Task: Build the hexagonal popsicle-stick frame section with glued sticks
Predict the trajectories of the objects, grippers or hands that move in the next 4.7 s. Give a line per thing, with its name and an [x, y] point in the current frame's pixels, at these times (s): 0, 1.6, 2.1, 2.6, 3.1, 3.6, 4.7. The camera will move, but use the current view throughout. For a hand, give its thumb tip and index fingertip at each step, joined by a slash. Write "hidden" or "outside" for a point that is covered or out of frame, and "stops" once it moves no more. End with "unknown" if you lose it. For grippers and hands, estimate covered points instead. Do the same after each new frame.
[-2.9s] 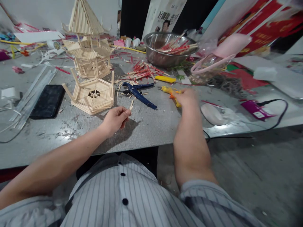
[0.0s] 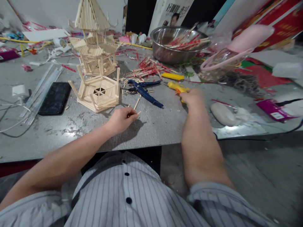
yellow hot glue gun: [180, 90] [184, 69] [181, 69] [181, 69] [178, 71] [179, 70] [170, 83]
left hand: [136, 116]/[135, 120] [131, 97]/[131, 97] [129, 95]/[129, 94] [134, 102]/[134, 102] [132, 100]/[132, 99] [136, 96]/[138, 95] [129, 96]/[131, 101]
right hand: [178, 95]/[179, 96] [173, 85]/[175, 82] [170, 85]/[173, 83] [170, 85]/[173, 83] [169, 86]/[172, 84] [168, 86]/[172, 83] [159, 96]/[161, 94]

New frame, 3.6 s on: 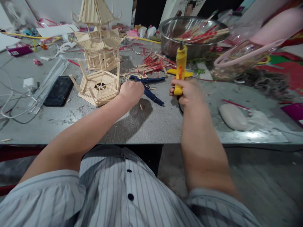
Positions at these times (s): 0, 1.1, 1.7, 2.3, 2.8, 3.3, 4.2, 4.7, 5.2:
yellow hot glue gun: [181, 65] [166, 79] [163, 81] [163, 82] [163, 82] [177, 71] [185, 88] [189, 94] [189, 94]
short wooden stick piece: hidden [128, 87] [128, 87] [127, 86] [128, 86] [128, 84] [132, 88] [131, 89] [132, 91]
left hand: [135, 92]/[138, 92] [126, 92]/[128, 96] [125, 90]/[128, 96] [125, 90]/[128, 96] [126, 90]/[128, 96] [127, 86]/[129, 94] [131, 92]/[131, 98] [132, 93]/[129, 97] [133, 96]/[130, 99]
right hand: [169, 83]/[174, 79] [155, 92]/[158, 90] [149, 94]/[156, 88] [149, 94]/[155, 88] [149, 94]/[154, 85] [162, 81]/[169, 80] unknown

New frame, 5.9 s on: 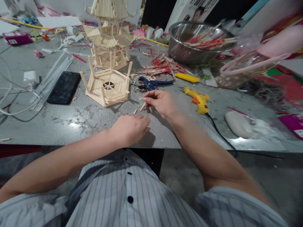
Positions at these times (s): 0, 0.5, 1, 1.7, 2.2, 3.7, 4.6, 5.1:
short wooden stick piece: [142, 99] [132, 96] [130, 95] [130, 95] [129, 96] [130, 94] stops
left hand: [146, 128]/[142, 128] [139, 134]/[134, 135] [138, 134]/[135, 136] [138, 133]/[134, 136] [137, 134]/[134, 136] [132, 126]/[130, 125] [126, 99]/[126, 100] [126, 96]/[127, 97]
right hand: [141, 99]/[144, 97] [133, 96]/[136, 92] [131, 96]/[135, 94] [132, 96]/[134, 95] [131, 96]/[134, 96] [132, 95]/[134, 96] [131, 95]/[132, 95] [130, 95]/[131, 95]

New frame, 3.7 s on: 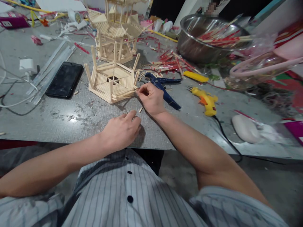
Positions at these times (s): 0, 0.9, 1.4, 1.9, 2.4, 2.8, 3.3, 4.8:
left hand: [137, 125]/[135, 124] [131, 95]/[130, 97] [132, 92]/[132, 93] [131, 91]/[127, 92] [122, 61]/[115, 73] [112, 59]/[123, 85] [113, 61]/[125, 89] [119, 67]/[125, 90]

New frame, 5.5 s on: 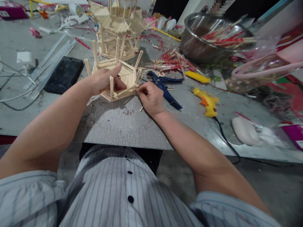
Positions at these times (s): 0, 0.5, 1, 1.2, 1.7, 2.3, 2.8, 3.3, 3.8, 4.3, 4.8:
yellow hot glue gun: [207, 100] [207, 100] [207, 100] [207, 100] [207, 100] [207, 100] [207, 100] [207, 100] [207, 100] [207, 100] [210, 95]
left hand: [121, 64]/[126, 87] [122, 63]/[127, 86] [121, 63]/[125, 89] [121, 63]/[124, 89] [122, 63]/[126, 86] [123, 63]/[125, 88] [129, 84]/[122, 88] [128, 92]/[120, 89] [131, 92]/[123, 90] stops
right hand: [138, 90]/[138, 93] [135, 90]/[139, 88] [135, 90]/[138, 90] [134, 90]/[137, 90] [135, 90]/[137, 91] [134, 90]/[137, 91] [149, 87]/[148, 88] [152, 84]/[151, 87] [150, 85]/[150, 88] [168, 79]/[169, 81] unknown

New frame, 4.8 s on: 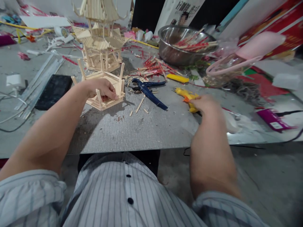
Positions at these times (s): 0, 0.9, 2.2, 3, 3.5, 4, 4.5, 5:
yellow hot glue gun: [189, 95] [192, 85] [174, 93] [184, 92] [183, 98] [180, 100] stops

